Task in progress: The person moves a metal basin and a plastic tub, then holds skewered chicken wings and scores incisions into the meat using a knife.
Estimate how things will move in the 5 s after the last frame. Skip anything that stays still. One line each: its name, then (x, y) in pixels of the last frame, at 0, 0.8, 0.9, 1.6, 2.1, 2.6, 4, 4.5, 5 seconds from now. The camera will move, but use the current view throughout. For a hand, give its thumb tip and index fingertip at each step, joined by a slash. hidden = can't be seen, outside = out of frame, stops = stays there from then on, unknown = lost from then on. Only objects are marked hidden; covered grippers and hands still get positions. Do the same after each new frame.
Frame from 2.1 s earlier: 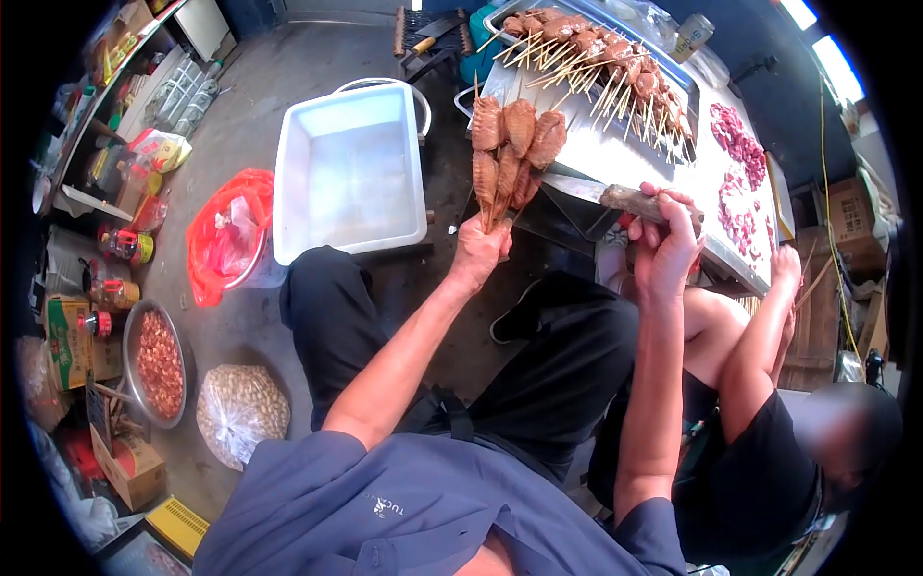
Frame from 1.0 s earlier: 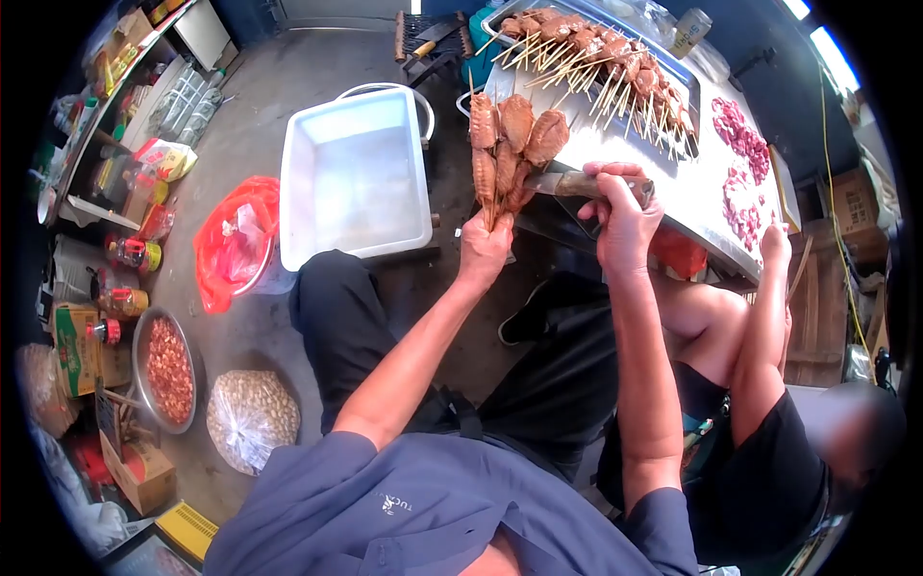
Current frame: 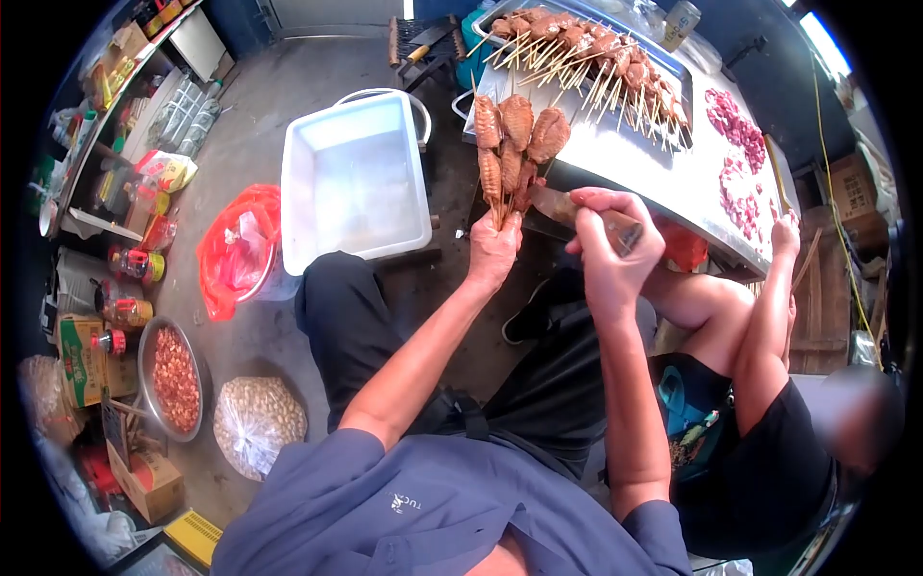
wooden-handled knife: (580, 215) (558, 208) (557, 209) (619, 282) (622, 260) (624, 258) (580, 240) (566, 261) (591, 265)
bunch of chicken wing skewers: (513, 150) (512, 150) (512, 150) (534, 196) (543, 209) (544, 204) stops
right hand: (585, 208)/(587, 203) (559, 199)/(559, 196) (555, 204)/(556, 200) (653, 288)/(661, 282) (661, 271)/(669, 263) (662, 267)/(670, 261) (607, 227)/(606, 220) (579, 257)/(580, 247) (624, 258)/(626, 250)

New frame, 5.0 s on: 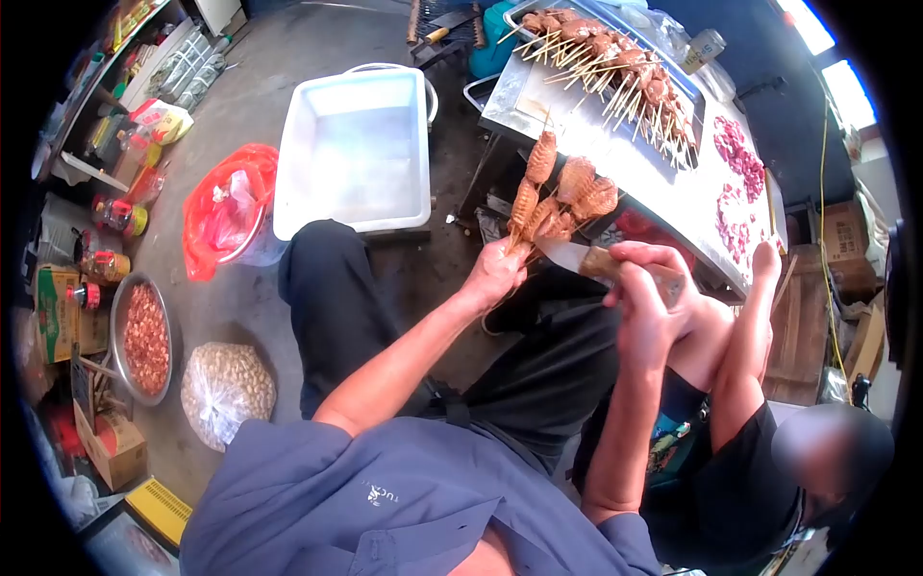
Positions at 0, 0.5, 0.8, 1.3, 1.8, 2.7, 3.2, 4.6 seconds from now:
wooden-handled knife: (598, 264) (654, 222) (643, 217) (634, 186) (589, 190) (603, 209) (637, 239) (613, 152)
right hand: (631, 261)/(634, 254) (684, 228)/(690, 223) (670, 222)/(675, 216) (651, 178)/(648, 173) (594, 174)/(593, 174) (629, 206)/(629, 199) (670, 247)/(677, 241) (633, 133)/(633, 125)

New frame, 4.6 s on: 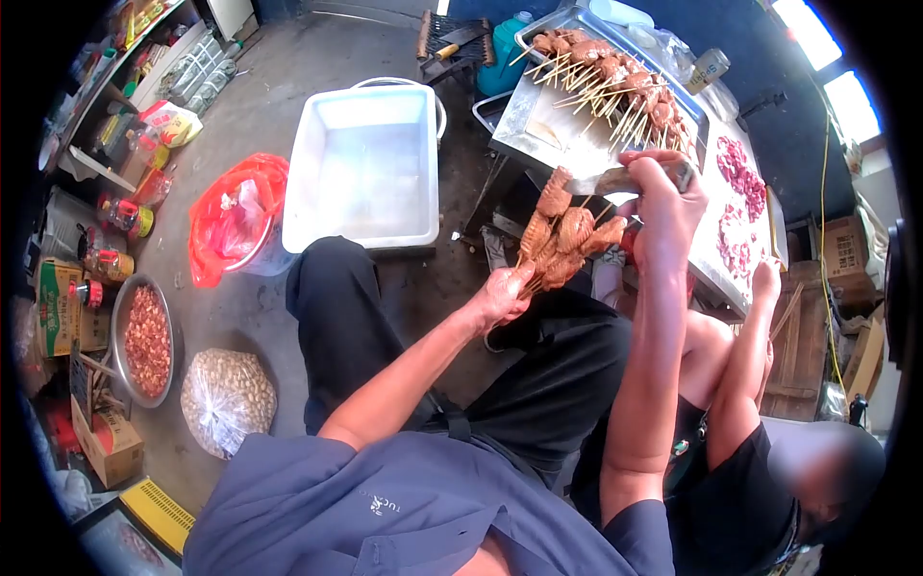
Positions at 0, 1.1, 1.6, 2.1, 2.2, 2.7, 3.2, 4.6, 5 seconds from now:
wooden-handled knife: (620, 180) (593, 211) (621, 274) (613, 269) (613, 270) (614, 255) (591, 232) (569, 250) (567, 251)
right hand: (640, 162)/(640, 153) (603, 211)/(600, 203) (655, 289)/(666, 279) (646, 278)/(656, 271) (649, 281)/(659, 271) (650, 259)/(657, 251) (616, 218)/(617, 213) (588, 246)/(586, 239) (583, 244)/(580, 238)

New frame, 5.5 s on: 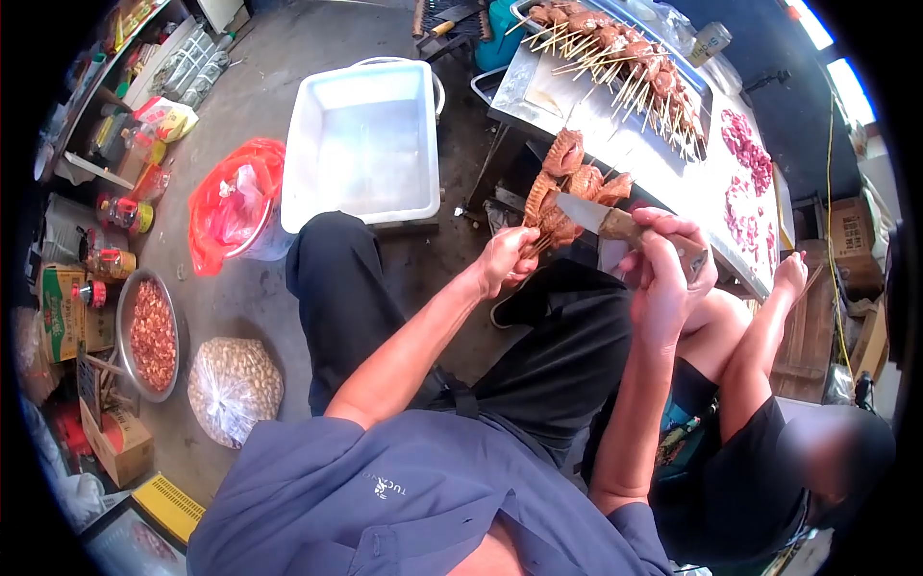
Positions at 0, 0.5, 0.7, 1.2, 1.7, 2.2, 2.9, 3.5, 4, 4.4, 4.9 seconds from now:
wooden-handled knife: (620, 226) (574, 227) (602, 256) (554, 257) (532, 260) (520, 263) (525, 262) (530, 226) (541, 216) (523, 218) (465, 217)
bunch of chicken wing skewers: (568, 192) (564, 199) (536, 212) (373, 140) (375, 122) (378, 134) stops
skewer with two chicken wings: hidden hidden hidden hidden hidden hidden (378, 135) (397, 125) (449, 162) (435, 170) (403, 183)
left hand: (534, 229)/(530, 248) (533, 245)/(523, 261) (516, 269)/(517, 281) (394, 193)/(395, 195) (391, 152)/(394, 153) (364, 159)/(362, 158) (366, 161)/(364, 162) (377, 164)/(372, 165) (415, 211)/(413, 211) (409, 228)/(406, 224) (387, 241)/(383, 239)
right hand: (652, 231)/(654, 221) (600, 223)/(598, 213) (664, 268)/(666, 256) (626, 271)/(625, 261) (585, 261)/(586, 251) (567, 259)/(569, 251) (575, 261)/(576, 254) (593, 238)/(595, 229) (608, 238)/(614, 226) (578, 235)/(593, 226) (497, 225)/(514, 220)

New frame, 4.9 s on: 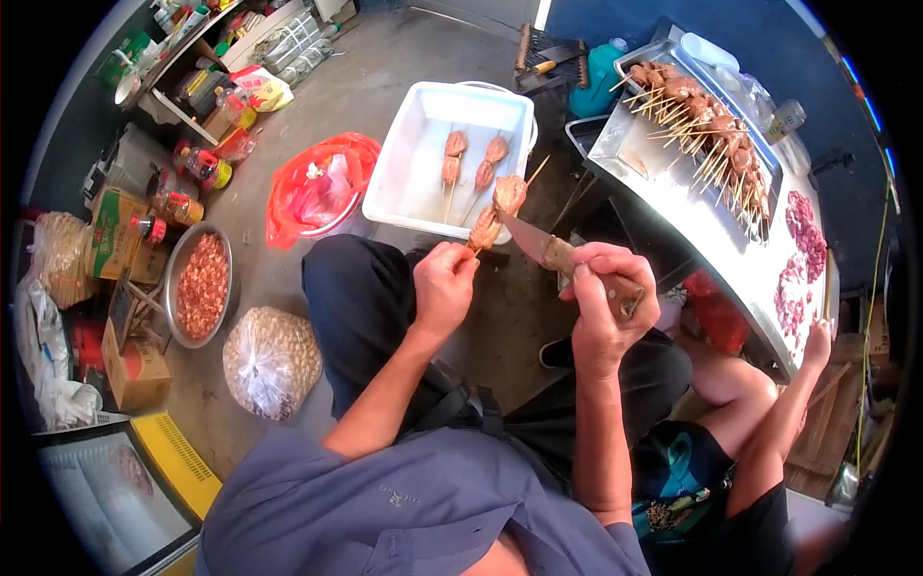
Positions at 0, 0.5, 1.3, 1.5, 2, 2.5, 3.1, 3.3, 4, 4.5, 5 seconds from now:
wooden-handled knife: (560, 255) (560, 255) (530, 258) (524, 259) (520, 250) (528, 277) (530, 243) (535, 230) (581, 285) (591, 308) (604, 323)
skewer with two chicken wings: (499, 210) (487, 203) (496, 218) (495, 224) (492, 215) (492, 202) (504, 208) (505, 207) (475, 152) stops
skewer with one chicken wing: hidden hidden hidden hidden hidden hidden hidden hidden hidden (675, 81) (703, 86)
left hand: (473, 260)/(469, 257) (465, 249)/(459, 247) (473, 268)/(471, 267) (473, 274)/(469, 271) (468, 271)/(464, 269) (465, 254)/(461, 251) (475, 265)/(471, 263) (473, 261)/(470, 260) (475, 173)/(470, 165) (633, 110)/(628, 107) (707, 124)/(695, 113)
right hand: (585, 268)/(600, 267) (584, 273)/(601, 269) (536, 277)/(547, 282) (525, 275)/(537, 277) (518, 266)/(530, 267) (543, 298)/(560, 295) (541, 241)/(551, 239) (552, 224)/(562, 220) (622, 294)/(628, 290) (619, 312)/(626, 310) (619, 320)/(626, 319)

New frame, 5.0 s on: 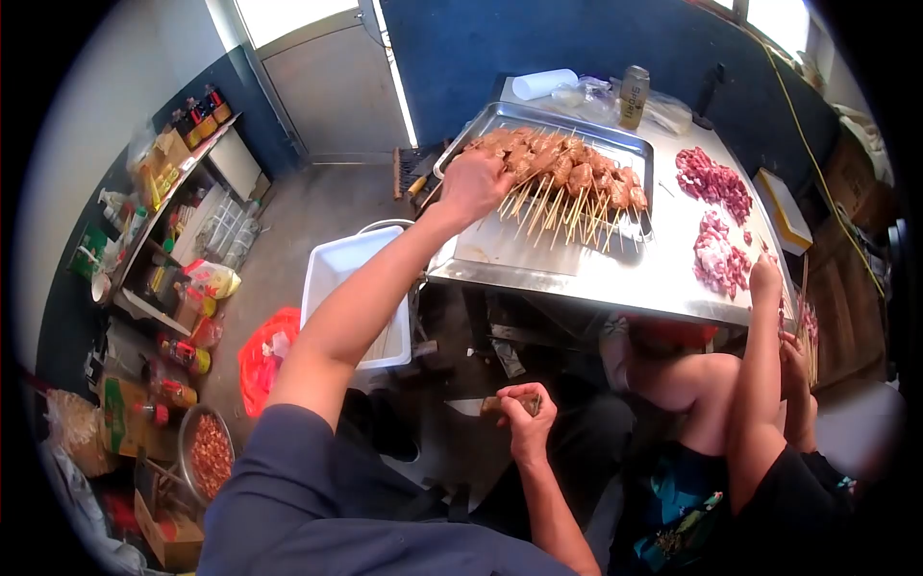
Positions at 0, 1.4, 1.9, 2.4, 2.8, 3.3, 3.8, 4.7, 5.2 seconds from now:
wooden-handled knife: (492, 406) (506, 407) (531, 368) (504, 347) (496, 346) (496, 307) (495, 300) (491, 316) (486, 322)
skewer with one chicken wing: (487, 145) (475, 305) (483, 316) (481, 317) (483, 317) (483, 317) (483, 314) (490, 306) (487, 304)
left hand: (509, 177)/(496, 175) (456, 355)/(460, 352) (470, 367)/(477, 365) (464, 369)/(466, 342) (467, 369)/(468, 341) (467, 365)/(469, 337) (470, 361)/(472, 335) (478, 355)/(477, 328) (474, 352)/(474, 326)
right hand: (506, 397)/(512, 394) (530, 401)/(536, 398) (576, 375)/(588, 367) (537, 352)/(549, 342) (527, 342)/(535, 335) (516, 279)/(523, 272) (497, 274)/(502, 275) (490, 305)/(490, 301) (483, 313)/(484, 306)

